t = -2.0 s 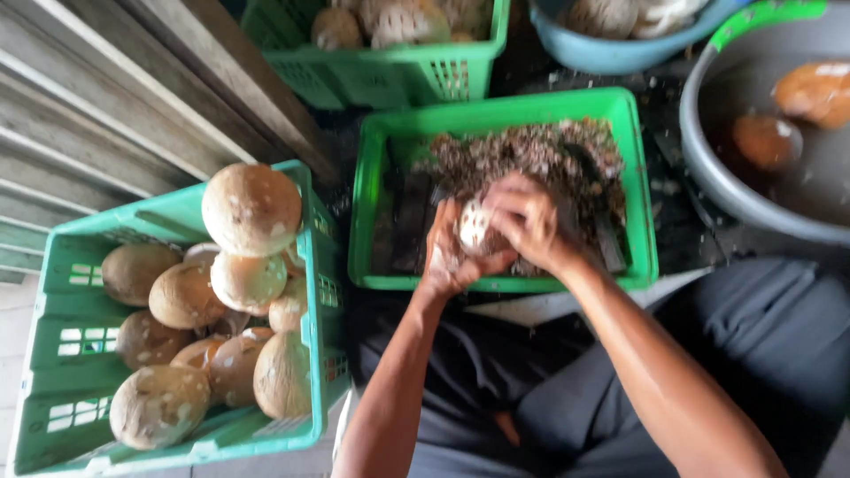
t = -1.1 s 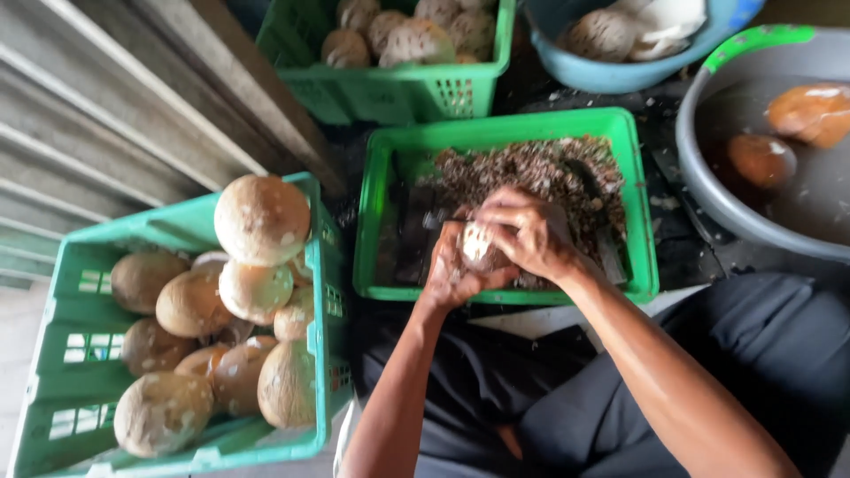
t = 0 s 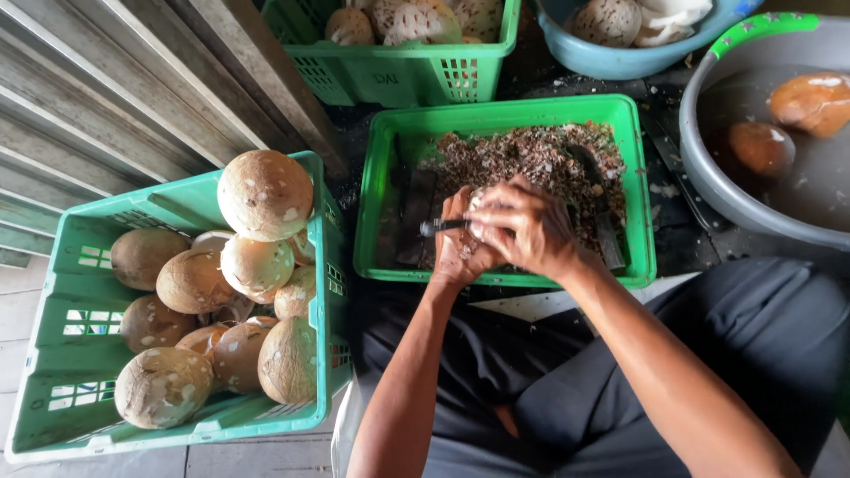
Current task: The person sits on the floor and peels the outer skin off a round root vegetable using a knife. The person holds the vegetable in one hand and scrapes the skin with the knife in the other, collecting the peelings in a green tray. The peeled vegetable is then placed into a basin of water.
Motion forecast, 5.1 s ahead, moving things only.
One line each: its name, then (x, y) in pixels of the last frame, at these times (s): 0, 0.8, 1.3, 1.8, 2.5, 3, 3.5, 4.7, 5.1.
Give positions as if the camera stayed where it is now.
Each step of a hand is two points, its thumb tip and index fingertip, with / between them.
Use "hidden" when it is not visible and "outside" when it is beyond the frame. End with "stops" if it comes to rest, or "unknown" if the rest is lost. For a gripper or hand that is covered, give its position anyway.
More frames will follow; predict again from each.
small dark metal peeler: (458, 224) (550, 178) (543, 217) hidden hidden hidden hidden hidden hidden
long knife with dark handle: (596, 203) (596, 203) (596, 203) (598, 193) (553, 167) (465, 228) (488, 204) (478, 206) (569, 157)
left hand: (514, 250)/(474, 191) (518, 256)/(470, 194) (500, 227)/(467, 189) (516, 258)/(467, 189) (521, 254)/(454, 186) (517, 251)/(462, 191) (518, 250)/(466, 190) (451, 186)/(481, 189) (518, 252)/(466, 192)
right hand: (476, 226)/(476, 221) (561, 187)/(557, 193) (535, 206)/(537, 207) (592, 223)/(611, 199) (576, 206)/(599, 180) (509, 246)/(533, 241) (522, 216)/(548, 230) (510, 225)/(538, 229) (574, 169)/(586, 202)

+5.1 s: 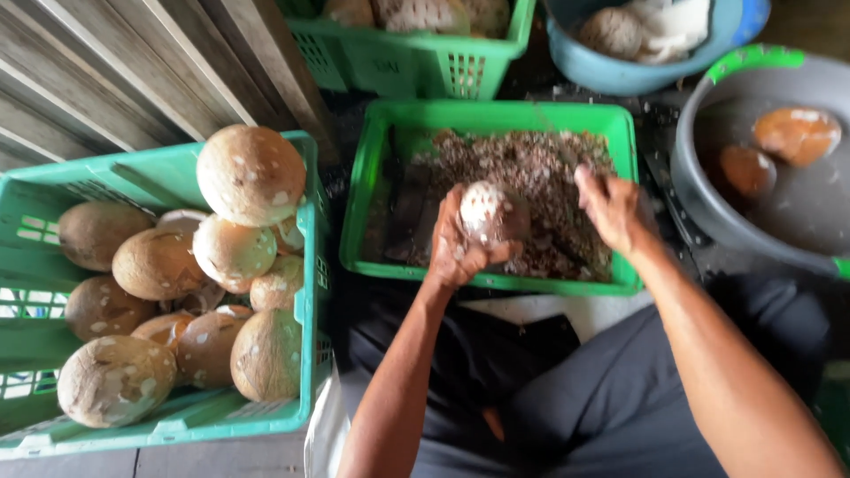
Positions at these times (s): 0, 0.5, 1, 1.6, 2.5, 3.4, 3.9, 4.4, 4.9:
small dark metal peeler: hidden hidden hidden (560, 217) (529, 175) (507, 177) (517, 175) (522, 187) (478, 192)
long knife with dark handle: (574, 166) (595, 186) (607, 193) stops
left hand: (518, 259)/(465, 194) (523, 265)/(481, 182) (534, 258)/(482, 165) (535, 255)/(475, 178) (532, 248)/(481, 177) (530, 246)/(482, 182) (533, 251)/(485, 185) (527, 241)/(478, 177) (519, 249)/(475, 183)
right hand: (573, 179)/(581, 212) (576, 227)/(580, 226) (564, 253)/(571, 208) (556, 222)/(561, 207) (541, 196)/(529, 186) (508, 184)/(505, 184) (517, 188)/(516, 190) (530, 196)/(527, 189) (496, 188)/(492, 188)

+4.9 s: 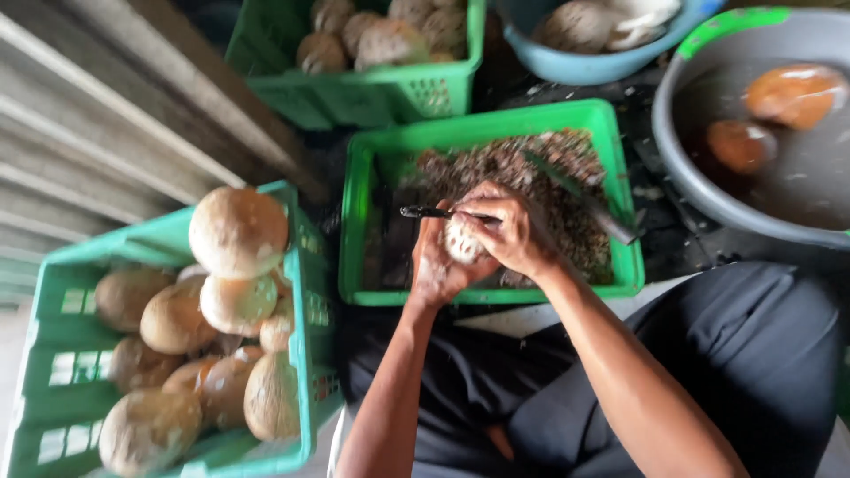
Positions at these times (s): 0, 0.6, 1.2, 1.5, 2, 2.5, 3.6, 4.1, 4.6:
partly peeled round coconut: (473, 236) (466, 220) (470, 235) (465, 237) (460, 234) (469, 227) (460, 248) (455, 235) (464, 242)
small dark metal peeler: (445, 214) (501, 182) (446, 195) (432, 228) (422, 233) (499, 183) (436, 246) (409, 263) (423, 237)
right hand: (461, 208)/(459, 207) (505, 202)/(500, 207) (459, 204)/(462, 207) (449, 216)/(452, 213) (448, 223)/(447, 222) (496, 197)/(491, 203) (458, 235)/(461, 238) (433, 247)/(433, 243) (448, 225)/(449, 227)

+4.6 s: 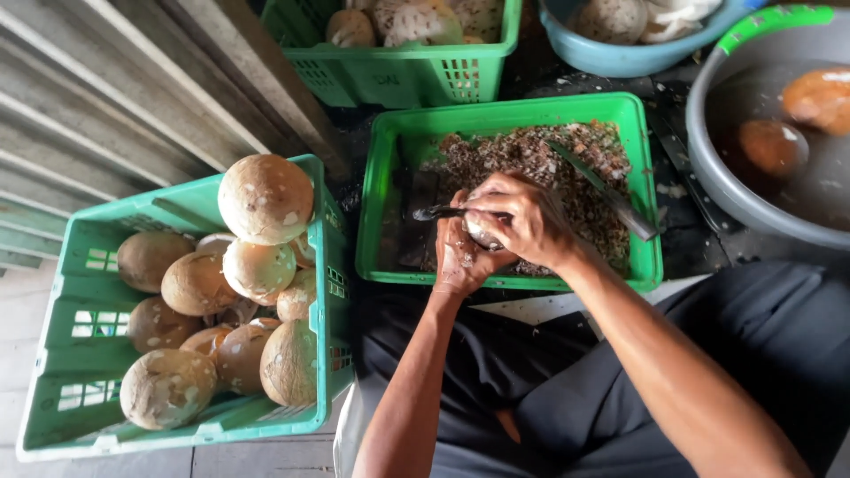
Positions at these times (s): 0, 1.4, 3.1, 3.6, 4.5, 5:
partly peeled round coconut: (491, 222) (492, 217) (494, 199) (498, 209) (499, 198) (501, 211)
small dark metal peeler: (453, 212) (455, 200) (483, 173) (488, 169) (506, 173) (507, 177)
right hand: (479, 202)/(480, 205) (482, 193)/(483, 194) (494, 200)/(493, 197) (493, 179)/(495, 183) (512, 191)/(512, 188) (508, 187)/(507, 189)

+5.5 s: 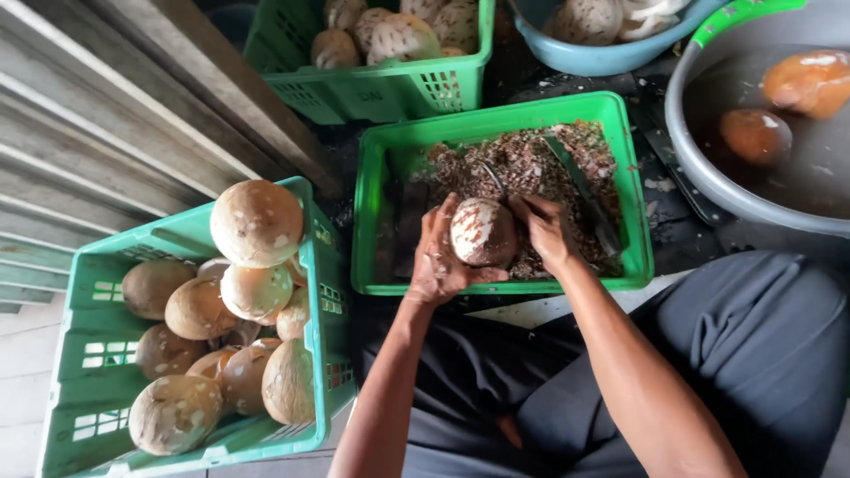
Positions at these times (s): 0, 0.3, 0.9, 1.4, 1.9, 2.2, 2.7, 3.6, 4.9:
partly peeled round coconut: (483, 232) (478, 228) (476, 233) (482, 231) (481, 229) (481, 232) (485, 223) (481, 214) (482, 215)
small dark metal peeler: (501, 186) (439, 248) (447, 235) (477, 195) (438, 212) (443, 203) (527, 168) (437, 234) (449, 215)
left hand: (503, 277)/(450, 194) (502, 265)/(454, 208) (510, 265)/(449, 204) (508, 271)/(453, 202) (506, 264)/(452, 200) (508, 262)/(458, 207) (516, 273)/(449, 180) (510, 252)/(465, 197) (510, 250)/(462, 194)
right hand: (501, 196)/(499, 199) (459, 240)/(459, 239) (470, 224)/(469, 223) (488, 200)/(485, 201) (456, 210)/(457, 211) (444, 205)/(451, 208) (525, 178)/(525, 180) (460, 239)/(461, 235) (469, 228)/(472, 222)

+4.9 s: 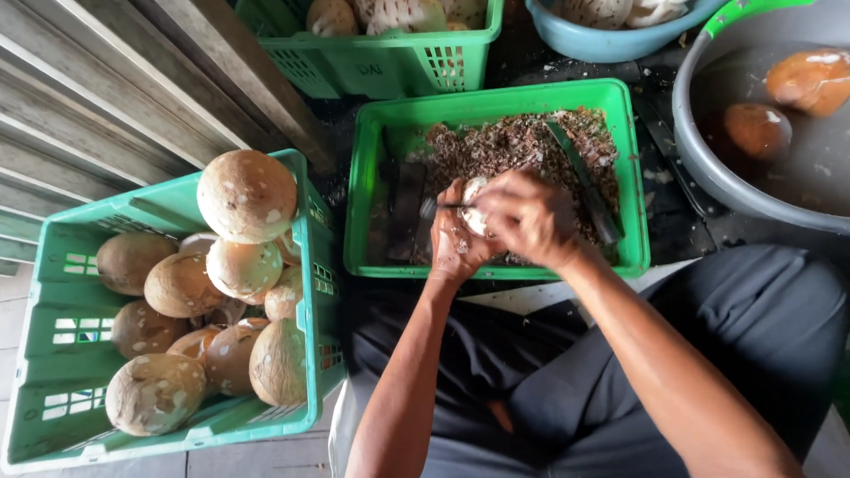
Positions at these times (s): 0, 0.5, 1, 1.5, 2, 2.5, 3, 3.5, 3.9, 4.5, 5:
partly peeled round coconut: (487, 208) (493, 219) (493, 211) (493, 213) (497, 215) (495, 219) (500, 224) (496, 216) (501, 221) (504, 210) (493, 219)
small dark metal peeler: (457, 206) (473, 187) (488, 184) (503, 176) (517, 181) (475, 184) (504, 182) (480, 192) (496, 188) (527, 182) (458, 218)
left hand: (513, 245)/(468, 186) (529, 255)/(481, 184) (517, 250)/(471, 182) (518, 260)/(476, 186) (519, 255)/(473, 184) (520, 254)/(472, 190) (526, 253)/(471, 188) (522, 252)/(477, 187) (525, 242)/(484, 190) (530, 259)/(469, 171) (515, 250)/(476, 188)
right hand: (476, 220)/(479, 215) (485, 202)/(487, 204) (497, 200)/(498, 204) (499, 184)/(499, 193) (505, 184)/(508, 187) (475, 190)/(478, 192) (499, 185)/(502, 182) (492, 202)/(491, 208) (497, 194)/(498, 193) (519, 191)/(514, 195) (483, 218)/(481, 211)

